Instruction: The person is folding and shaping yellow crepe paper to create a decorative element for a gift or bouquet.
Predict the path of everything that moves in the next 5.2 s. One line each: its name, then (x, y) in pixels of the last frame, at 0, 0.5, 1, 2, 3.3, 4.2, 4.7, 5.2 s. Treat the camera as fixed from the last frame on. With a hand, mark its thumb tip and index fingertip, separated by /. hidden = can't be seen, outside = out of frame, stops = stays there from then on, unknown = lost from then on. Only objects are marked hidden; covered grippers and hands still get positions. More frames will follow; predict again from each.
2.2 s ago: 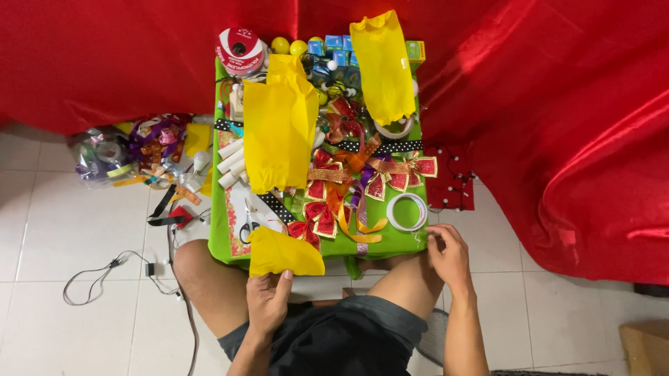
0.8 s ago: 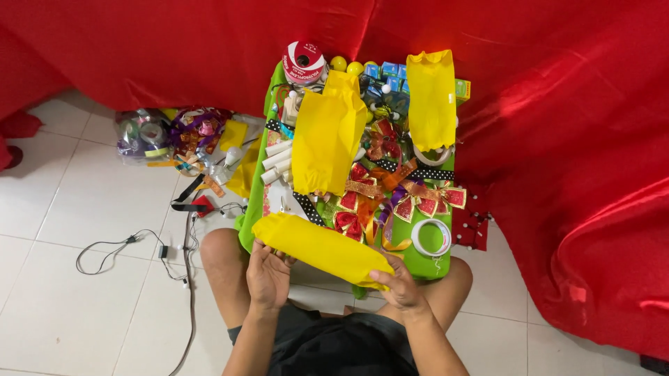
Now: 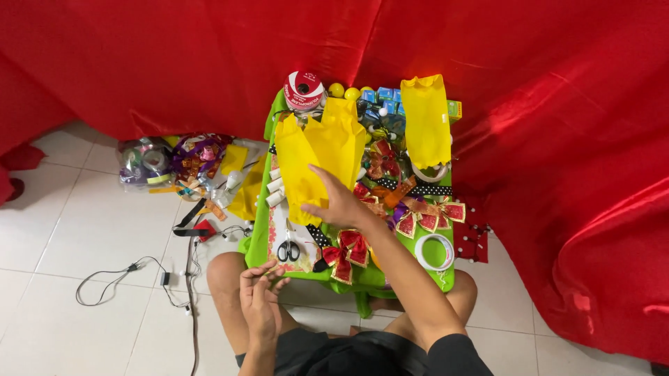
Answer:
yellow crepe paper sheet: (426, 121) (426, 123) (425, 181) (394, 312) (373, 311) (367, 316) (358, 311) (360, 307)
left hand: (264, 278)/(260, 271) (266, 282)/(263, 275) (284, 279)/(283, 275) (370, 301)/(375, 294) (368, 298)/(368, 294) (354, 303)/(356, 300) (341, 297)/(341, 298) (339, 293)/(339, 291)
right hand: (305, 208)/(311, 167) (433, 156)/(443, 151) (451, 188)/(459, 181) (413, 268)/(399, 260) (382, 297)/(378, 286) (415, 280)/(414, 276) (409, 282)/(431, 277) (442, 288)/(450, 289)

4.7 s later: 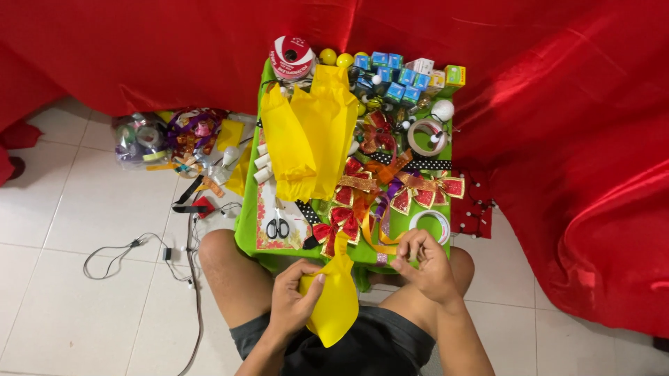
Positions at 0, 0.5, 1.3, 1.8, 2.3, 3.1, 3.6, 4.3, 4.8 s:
yellow crepe paper sheet: (332, 295) (332, 291) (335, 289) (334, 289) (336, 289) (336, 290) (335, 290) (335, 290) (339, 271)
left hand: (322, 279)/(323, 280) (321, 274)/(322, 272) (323, 273)/(324, 271) (322, 273)/(323, 271) (323, 274)/(324, 272) (325, 275)/(326, 272) (324, 274)/(324, 271) (320, 274)/(324, 269) (302, 266)/(304, 263)
right hand: (394, 263)/(417, 258) (429, 269)/(437, 270) (455, 256)/(455, 251) (446, 258)/(448, 250) (446, 261)/(444, 255) (454, 247)/(443, 258) (448, 247)/(440, 259) (379, 283)/(351, 275) (389, 244)/(375, 237)

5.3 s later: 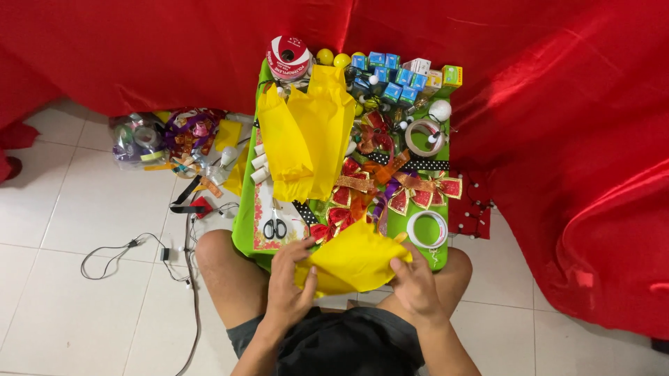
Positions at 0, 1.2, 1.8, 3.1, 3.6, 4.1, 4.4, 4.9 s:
yellow crepe paper sheet: (351, 262) (349, 275) (349, 267) (344, 280) (337, 275) (331, 274) (313, 253) (284, 240)
left hand: (313, 271)/(309, 256) (333, 288)/(327, 285) (337, 291)/(335, 285) (327, 297)/(331, 282) (316, 288)/(317, 269) (305, 284)/(308, 267) (275, 253)/(274, 240) (233, 246)/(231, 237)
right hand: (395, 264)/(389, 246) (378, 303)/(368, 288) (354, 292)/(350, 283) (379, 276)/(378, 273) (384, 265)/(380, 263) (411, 270)/(427, 271) (434, 260)/(443, 262) (447, 251)/(438, 251)

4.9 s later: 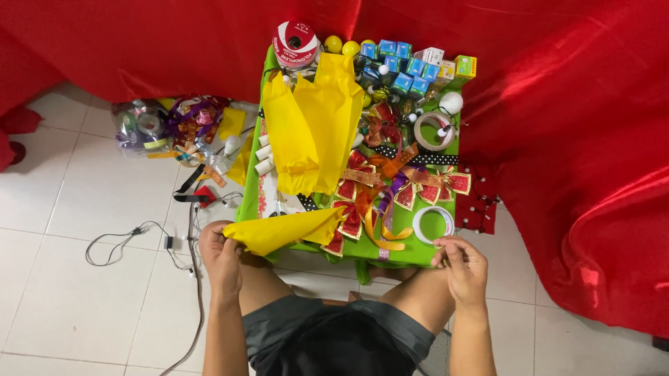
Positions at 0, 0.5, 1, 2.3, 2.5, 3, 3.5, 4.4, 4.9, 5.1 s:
yellow crepe paper sheet: (284, 230) (288, 224) (289, 222) (289, 224) (289, 225) (289, 225) (290, 228) (363, 264) (348, 279) (344, 290)
left hand: (233, 236)/(231, 227) (239, 234)/(235, 226) (244, 232)/(243, 225) (245, 234)/(243, 229) (246, 234)/(243, 230) (246, 235)/(243, 229) (256, 249)/(253, 229) (316, 304)/(331, 263) (330, 282)/(335, 267) (337, 287)/(336, 272)
right hand: (450, 244)/(441, 243) (450, 257)/(451, 240) (450, 253)/(452, 243) (442, 258)/(445, 248) (445, 258)/(449, 250) (446, 258)/(450, 253) (423, 267)/(417, 258) (395, 251)/(386, 223) (357, 274)/(350, 259) (353, 280)/(349, 269)

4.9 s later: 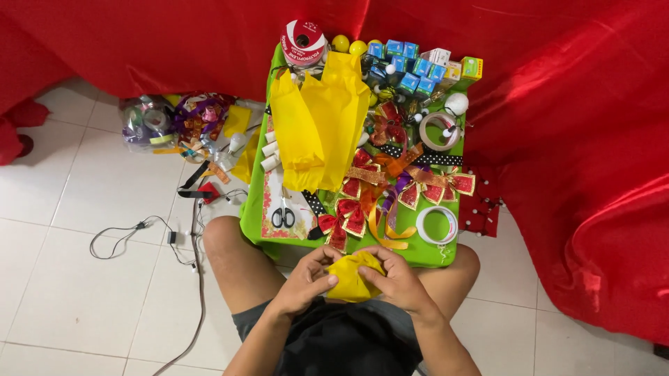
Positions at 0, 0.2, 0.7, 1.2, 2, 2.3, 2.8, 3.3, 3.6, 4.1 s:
left hand: (336, 280)/(341, 265) (342, 285)/(342, 269) (338, 269)/(335, 266) (346, 275)/(345, 272) (346, 281)/(343, 277) (347, 281)/(344, 274) (352, 286)/(345, 280) (359, 292)/(354, 288) (348, 285)/(342, 279) (338, 278)/(332, 273)
right hand: (362, 272)/(355, 257) (359, 279)/(354, 268) (357, 280)/(361, 274) (359, 275)/(361, 268) (358, 275)/(362, 270) (361, 278)/(361, 271) (364, 281)/(367, 276) (370, 278)/(369, 272) (378, 277)/(382, 272) (359, 284)/(367, 267)

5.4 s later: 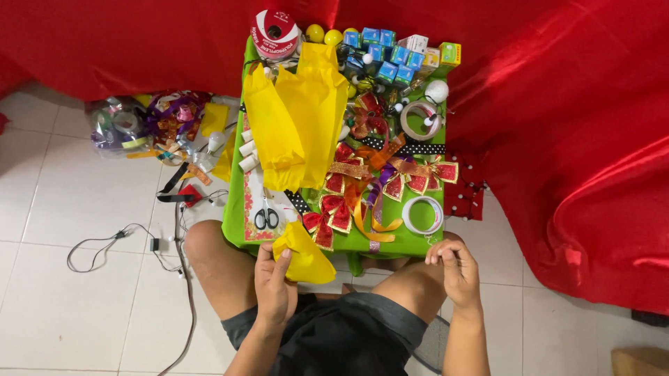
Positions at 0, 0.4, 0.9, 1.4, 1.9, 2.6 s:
right hand: (444, 250)/(438, 257) (448, 250)/(445, 248) (446, 247)/(443, 232) stops

